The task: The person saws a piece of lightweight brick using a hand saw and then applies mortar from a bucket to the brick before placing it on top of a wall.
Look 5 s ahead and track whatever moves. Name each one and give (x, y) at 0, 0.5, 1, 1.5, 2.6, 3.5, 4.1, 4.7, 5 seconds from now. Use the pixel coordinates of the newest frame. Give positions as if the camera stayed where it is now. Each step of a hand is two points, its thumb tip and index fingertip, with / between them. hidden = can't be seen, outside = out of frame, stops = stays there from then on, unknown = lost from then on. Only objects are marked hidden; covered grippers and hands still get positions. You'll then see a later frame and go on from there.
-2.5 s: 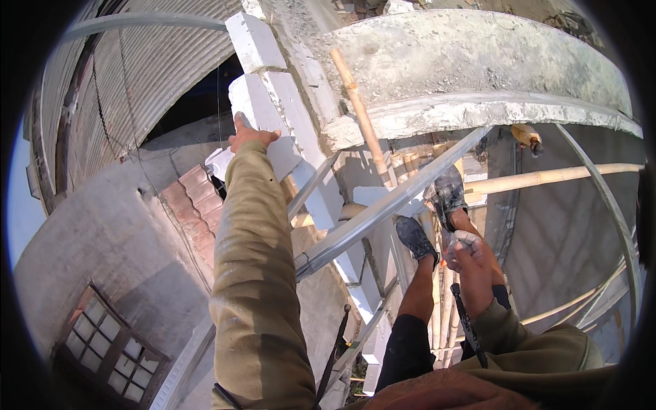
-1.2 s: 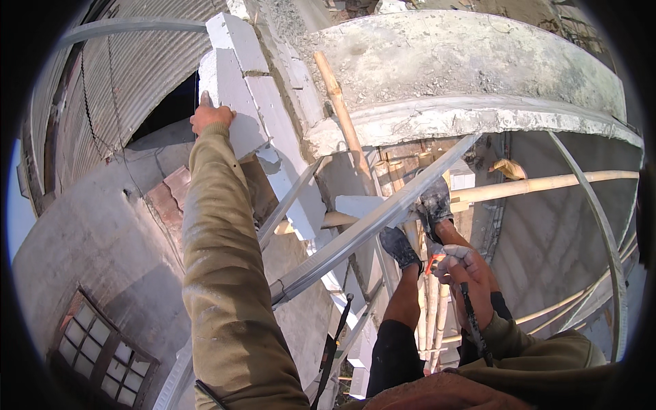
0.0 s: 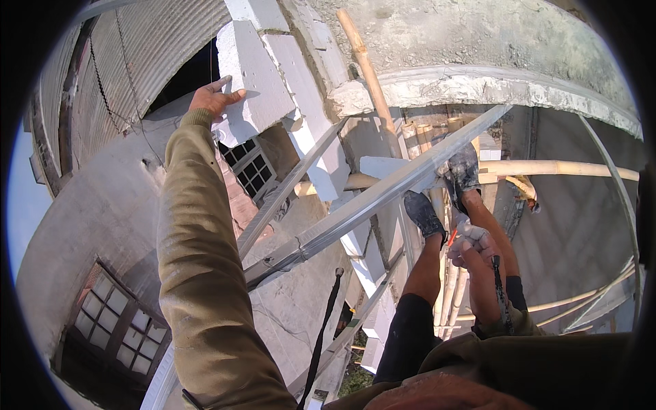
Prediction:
left hand: (245, 96)/(227, 81) (210, 96)/(206, 96) (221, 89)/(205, 88) (252, 107)/(220, 78) (258, 106)/(227, 78) (205, 47)/(202, 61) (444, 274)/(437, 268) (418, 326)/(404, 302) (413, 326)/(400, 303)
right hand: (466, 243)/(458, 234) (462, 249)/(457, 236) (458, 252)/(453, 239) (455, 248)/(450, 235) (456, 245)/(450, 232) (450, 250)/(445, 238) (471, 235)/(466, 230) (485, 182)/(492, 179) (488, 174)/(496, 172)

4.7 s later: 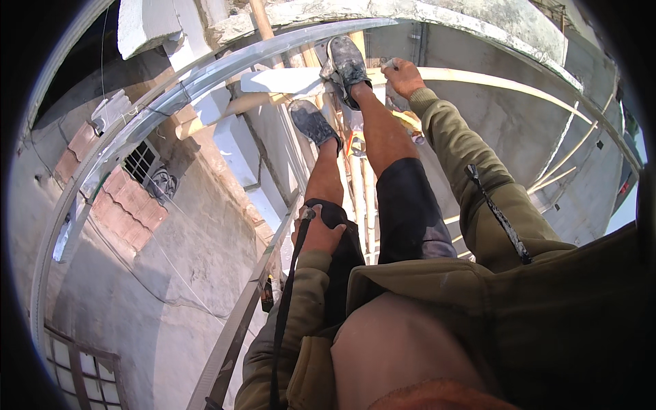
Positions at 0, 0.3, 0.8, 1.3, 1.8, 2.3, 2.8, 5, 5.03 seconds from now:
hatchet with wooden handle: (332, 76) (332, 76) (342, 75) (368, 89) (388, 87) outside outside outside outside
left hand: (342, 227)/(317, 206) (337, 231)/(313, 210) (329, 233)/(305, 213) (335, 225)/(313, 206) (259, 135)/(267, 141) (182, 76)/(184, 79) (150, 78)/(150, 75) (207, 101)/(212, 100) (218, 104)/(224, 104)
right hand: (380, 68)/(386, 69) (380, 72)/(389, 72) (350, 90)/(355, 80) (368, 99)/(377, 90) (410, 100)/(405, 82) outside outside outside outside

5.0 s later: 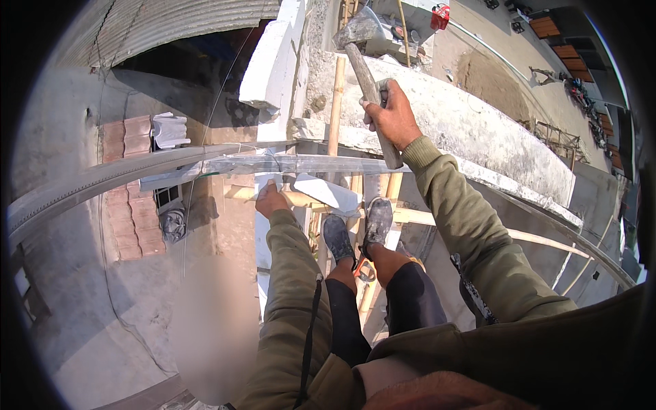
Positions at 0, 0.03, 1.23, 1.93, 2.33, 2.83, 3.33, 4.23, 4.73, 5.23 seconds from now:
hatchet with wooden handle: (364, 74) (373, 82) (457, 231) (530, 246) (513, 257) (492, 270) (468, 286) (457, 333) (478, 325) (449, 307)
left hand: (270, 180)/(273, 182) (277, 187)/(280, 191) (318, 350)/(313, 343) (327, 336)/(328, 340) (303, 338)/(304, 330) (274, 321)/(273, 310) (279, 305)/(280, 293) (266, 312)/(269, 299) (259, 326)/(258, 307) (272, 342)/(264, 326)
right hand: (363, 100)/(372, 96) (371, 105)/(381, 100) (476, 270)/(485, 265) (530, 306)/(549, 295) (520, 307)/(537, 290) (488, 318)/(501, 317) (460, 323)/(470, 317) (447, 357)/(452, 358) (467, 350)/(475, 348) (438, 335)/(448, 327)

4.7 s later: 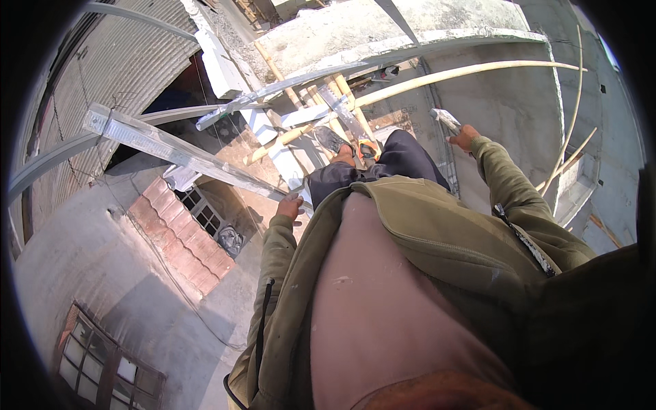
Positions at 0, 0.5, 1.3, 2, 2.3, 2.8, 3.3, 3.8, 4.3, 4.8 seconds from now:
hatchet with wooden handle: (449, 123) (426, 125) (417, 192) (353, 99) (339, 90) (351, 96) stops
left hand: (302, 197)/(298, 192) (314, 202)/(308, 202) (332, 169)/(326, 174) (310, 109)/(293, 125) (304, 116)/(296, 119) (299, 126)/(297, 118) (306, 127)/(305, 120) (313, 120)/(309, 120) (314, 125)/(294, 129) (316, 121)/(301, 111)
right hand: (447, 139)/(459, 139) (420, 142)/(431, 138) (407, 206)/(415, 203) (356, 110)/(359, 106) (342, 97)/(345, 91) (359, 118)/(362, 113) (365, 157)/(366, 152) (365, 161)/(365, 156) (374, 156)/(373, 150) (369, 133)/(369, 124)

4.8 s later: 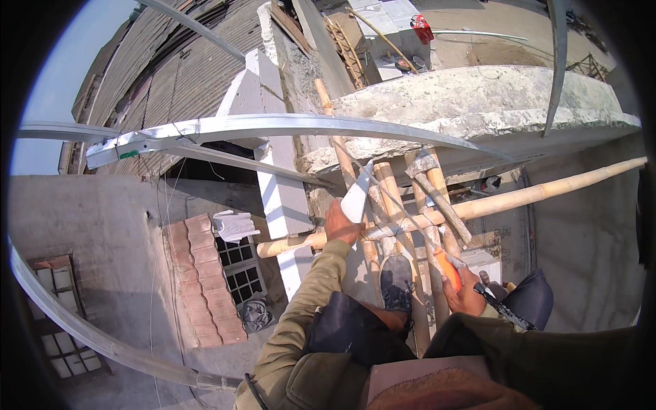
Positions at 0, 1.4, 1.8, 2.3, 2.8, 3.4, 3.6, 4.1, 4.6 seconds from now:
white wedge-shaped lightweight brick piece: (357, 197) (361, 186) (361, 186) (370, 179) stops
hand saw with orange handle: (412, 223) (395, 225) (392, 223) (384, 206) (380, 212) (405, 226) (384, 208) (397, 221) (407, 226)
left hand: (362, 226)/(343, 202) (361, 209)/(343, 191) (360, 209)/(342, 190) (368, 207)/(351, 187) (364, 212)/(344, 193) stops
right hand: (447, 277)/(451, 258) (430, 269)/(432, 257) (426, 274)/(431, 261) (420, 251)/(427, 239) (414, 256)/(419, 244) (437, 276)/(444, 263) (418, 251)/(423, 240) (438, 268)/(444, 256) (443, 274)/(448, 262)

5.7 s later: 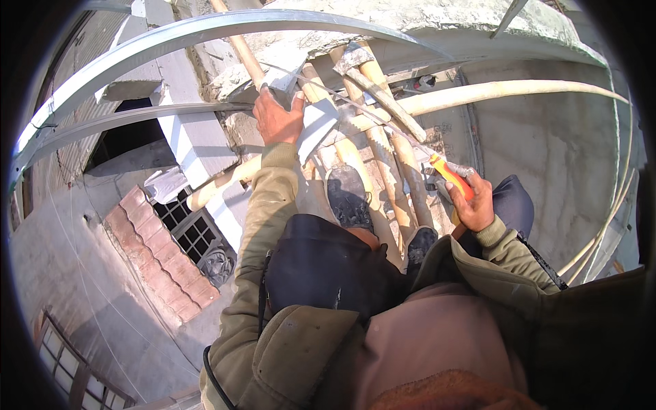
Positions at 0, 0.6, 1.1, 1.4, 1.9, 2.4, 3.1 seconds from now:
white wedge-shaped lightweight brick piece: (284, 74) (251, 89) (258, 114) (285, 111) (325, 194) (364, 361) (550, 262)
hand saw with orange handle: (395, 131) (345, 89) (335, 90) (334, 101) stops
left hand: (303, 98)/(264, 84) (236, 83)/(248, 76) (234, 105)/(259, 94) (262, 93)/(290, 87) (313, 142)/(335, 156) (387, 371)/(370, 324) (569, 269)/(536, 239)
right hand: (451, 185)/(450, 167) (389, 159)/(381, 138) (381, 108)/(386, 99) (433, 108)/(431, 103) (492, 325)/(491, 318) (493, 379)/(490, 375) outside

